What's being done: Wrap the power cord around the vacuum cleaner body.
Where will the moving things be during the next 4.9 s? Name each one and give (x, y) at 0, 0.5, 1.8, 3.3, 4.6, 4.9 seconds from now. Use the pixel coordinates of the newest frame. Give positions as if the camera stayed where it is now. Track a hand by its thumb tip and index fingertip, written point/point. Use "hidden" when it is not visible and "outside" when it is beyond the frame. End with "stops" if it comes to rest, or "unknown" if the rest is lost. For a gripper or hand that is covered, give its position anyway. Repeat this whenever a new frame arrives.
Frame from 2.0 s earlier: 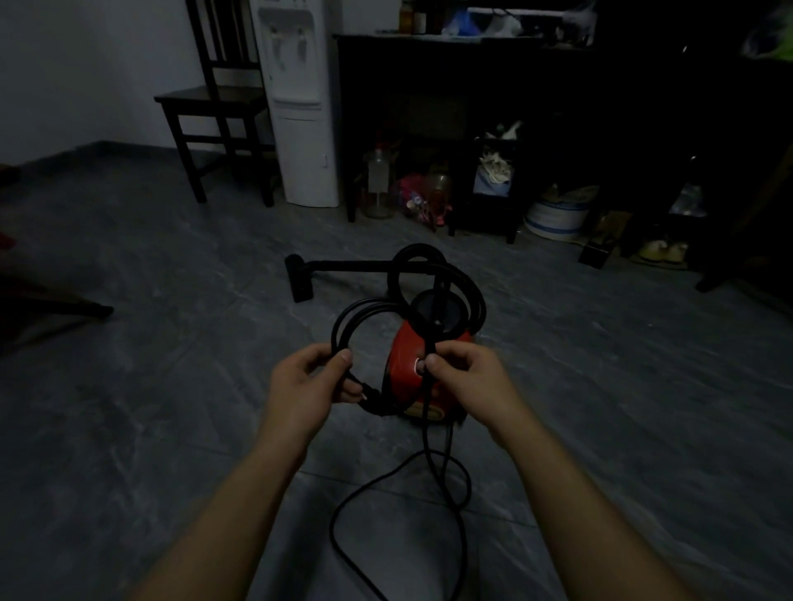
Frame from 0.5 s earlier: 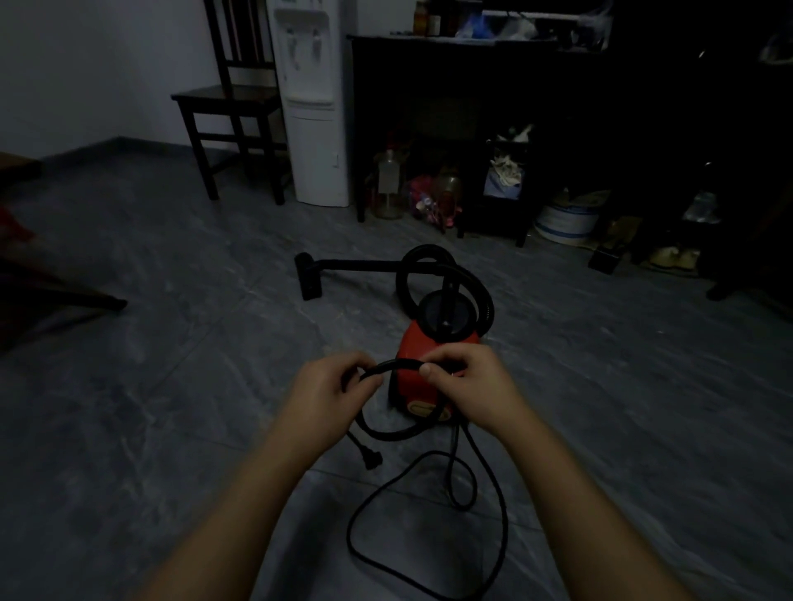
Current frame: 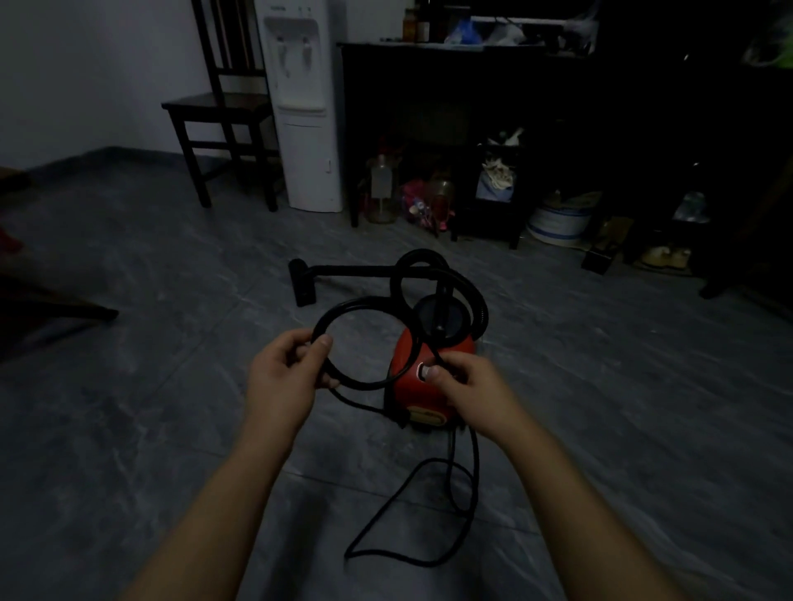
black power cord: (377, 384) (369, 371) (383, 375) (417, 473) (409, 401) (416, 429)
left hand: (325, 336)/(331, 337) (309, 336)/(319, 339) (337, 349)/(344, 364) (388, 418)/(387, 411) (368, 374)/(373, 376) (384, 411)/(373, 421)
right hand: (430, 364)/(421, 366) (436, 367)/(431, 364) (431, 354)/(416, 346) (403, 386)/(401, 390) (451, 345)/(441, 356) (451, 349)/(441, 362)

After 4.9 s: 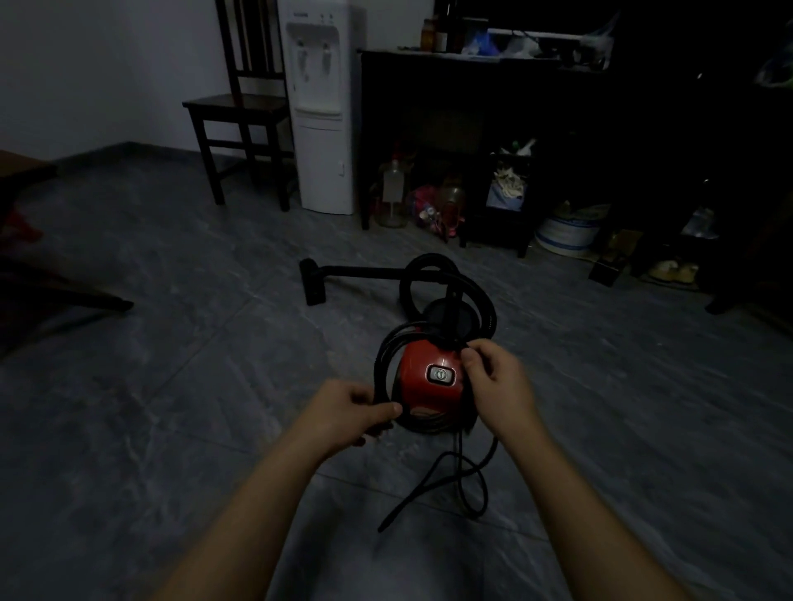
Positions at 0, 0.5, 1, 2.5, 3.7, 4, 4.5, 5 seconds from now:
black power cord: (429, 425) (430, 436) (421, 426) (401, 361) (397, 347) (395, 345) (403, 373) (406, 381)
left hand: (399, 406)/(387, 415) (388, 384)/(376, 362) (389, 377)/(385, 363) (352, 332)/(359, 338) (343, 327)/(351, 337) (342, 328)/(352, 335) (362, 348)/(370, 354) (371, 361)/(378, 365)
right hand: (466, 349)/(455, 361) (447, 363)/(438, 373) (437, 358)/(428, 367) (447, 357)/(432, 348) (423, 387)/(423, 377) (418, 395)/(421, 373) (436, 372)/(439, 348) (440, 355)/(445, 341)

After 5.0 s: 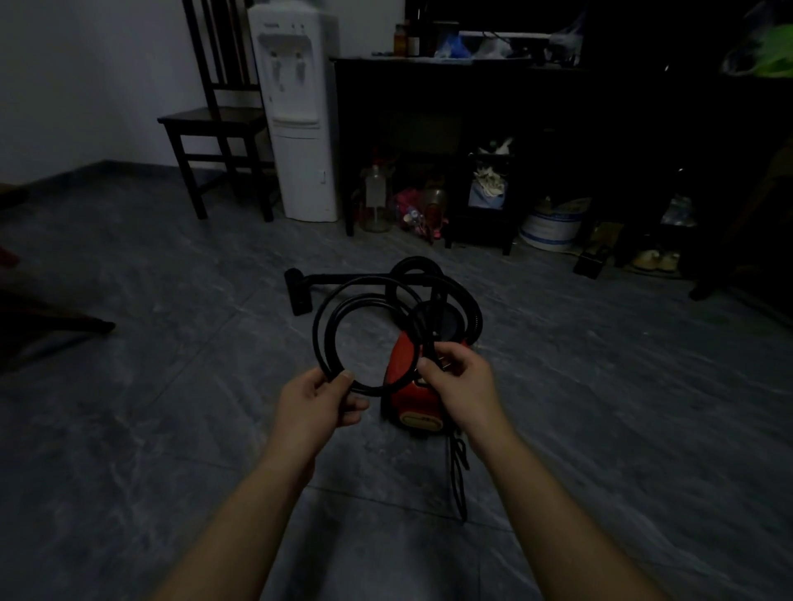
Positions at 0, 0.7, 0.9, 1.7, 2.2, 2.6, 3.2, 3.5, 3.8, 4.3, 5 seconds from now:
black power cord: (385, 389) (374, 369) (376, 375) (378, 388) (391, 393) (394, 416) (399, 452) (406, 464) (400, 471) (395, 489) (397, 455)
left hand: (349, 370)/(357, 375) (335, 364)/(345, 377) (341, 366)/(352, 380) (349, 377)/(362, 387) (372, 383)/(373, 388) (377, 403)/(374, 402) (361, 397)/(360, 397) (367, 408)/(363, 425) (365, 404)/(368, 404) (383, 418)/(386, 370) (359, 376)/(356, 359)
right hand: (419, 360)/(423, 346) (416, 365)/(409, 352) (421, 357)/(413, 355) (402, 349)/(402, 344) (420, 350)/(417, 338) (425, 354)/(424, 338) (423, 369)/(423, 344) (421, 372)/(415, 346) (411, 378)/(405, 349) (392, 407)/(376, 385) (407, 372)/(402, 365)

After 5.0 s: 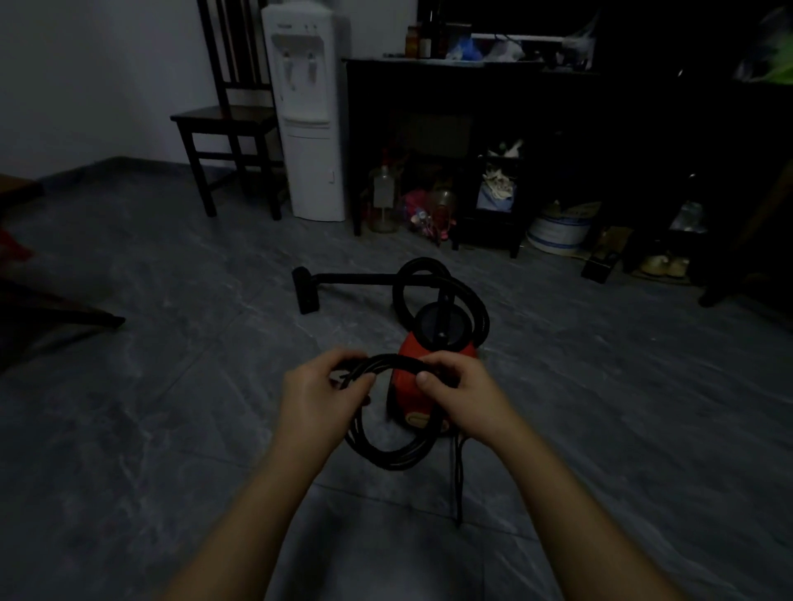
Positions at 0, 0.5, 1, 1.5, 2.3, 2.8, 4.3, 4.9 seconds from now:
black power cord: (406, 455) (403, 447) (411, 471) (422, 472) (407, 451) (410, 457) (421, 419) (448, 379)
left hand: (370, 375)/(367, 358) (361, 376)/(355, 368) (393, 421)/(392, 395) (404, 405)/(409, 401) (374, 383)/(380, 379) (384, 410)/(375, 406) (381, 365)/(387, 367) (399, 328)/(405, 325)
right hand: (417, 372)/(412, 365) (427, 370)/(423, 367) (428, 394)/(416, 388) (425, 375)/(417, 370) (428, 382)/(427, 386) (432, 381)/(426, 378) (444, 366)/(440, 363) (473, 330)/(465, 326)

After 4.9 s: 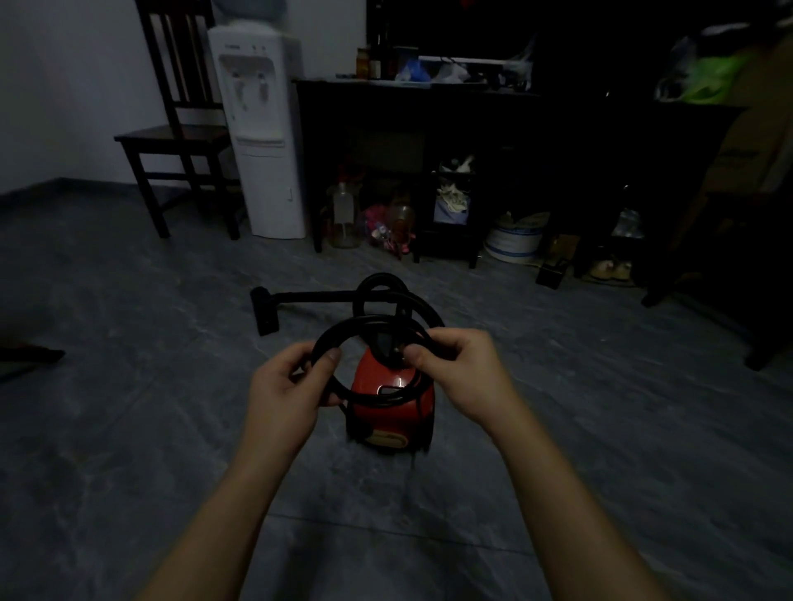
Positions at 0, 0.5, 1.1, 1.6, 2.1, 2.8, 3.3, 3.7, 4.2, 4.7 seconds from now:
black power cord: (384, 399) (353, 391) (376, 448) (364, 471) (366, 442) (366, 431) (366, 481) (361, 454) (346, 431) (349, 441)
left hand: (334, 351)/(340, 348) (301, 338)/(310, 342) (342, 414)/(344, 420) (345, 419)/(348, 405) (336, 401)/(335, 401) (315, 386)/(322, 395) (340, 426)/(334, 417) (331, 405)/(320, 421) (302, 391)/(296, 405) (307, 389)/(312, 392)
right hand: (407, 349)/(399, 345) (374, 324)/(366, 314) (402, 363)/(386, 369) (365, 406)/(353, 406) (374, 383)/(371, 386) (385, 380)/(379, 373) (376, 413)/(367, 409) (372, 403)/(370, 392) (373, 390)/(367, 393) (394, 370)/(372, 383)

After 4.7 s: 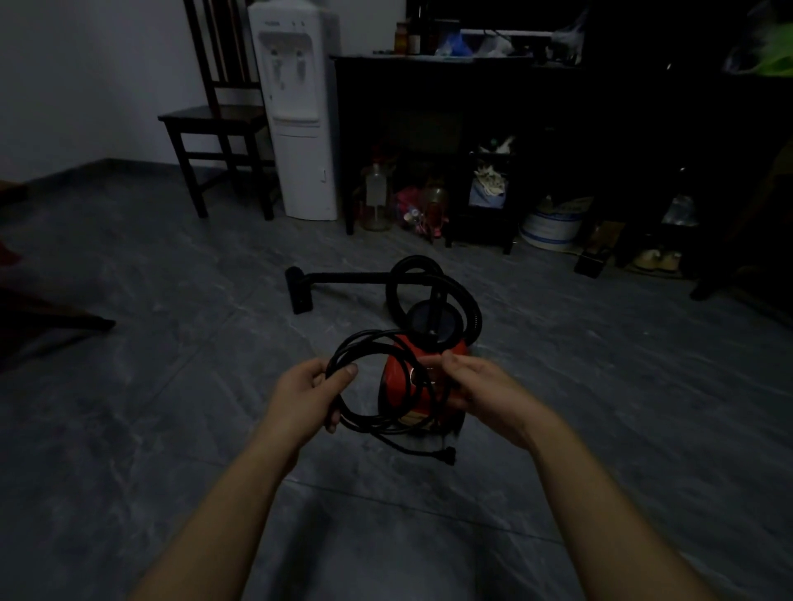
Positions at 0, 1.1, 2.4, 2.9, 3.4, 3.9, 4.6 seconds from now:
black power cord: (394, 418) (396, 434) (404, 427) (414, 432) (451, 458) (445, 460) (423, 445)
left hand: (353, 364)/(357, 367) (370, 379)/(361, 396) (363, 377)/(366, 384) (373, 376)/(378, 390) (411, 400)/(416, 409) (402, 413)/(404, 417) (386, 390)/(386, 400)
right hand: (441, 350)/(417, 362) (430, 385)/(412, 386) (434, 376)/(429, 371) (450, 438)/(446, 437) (486, 452)/(481, 449) (475, 428)/(474, 408) (437, 379)/(428, 365)

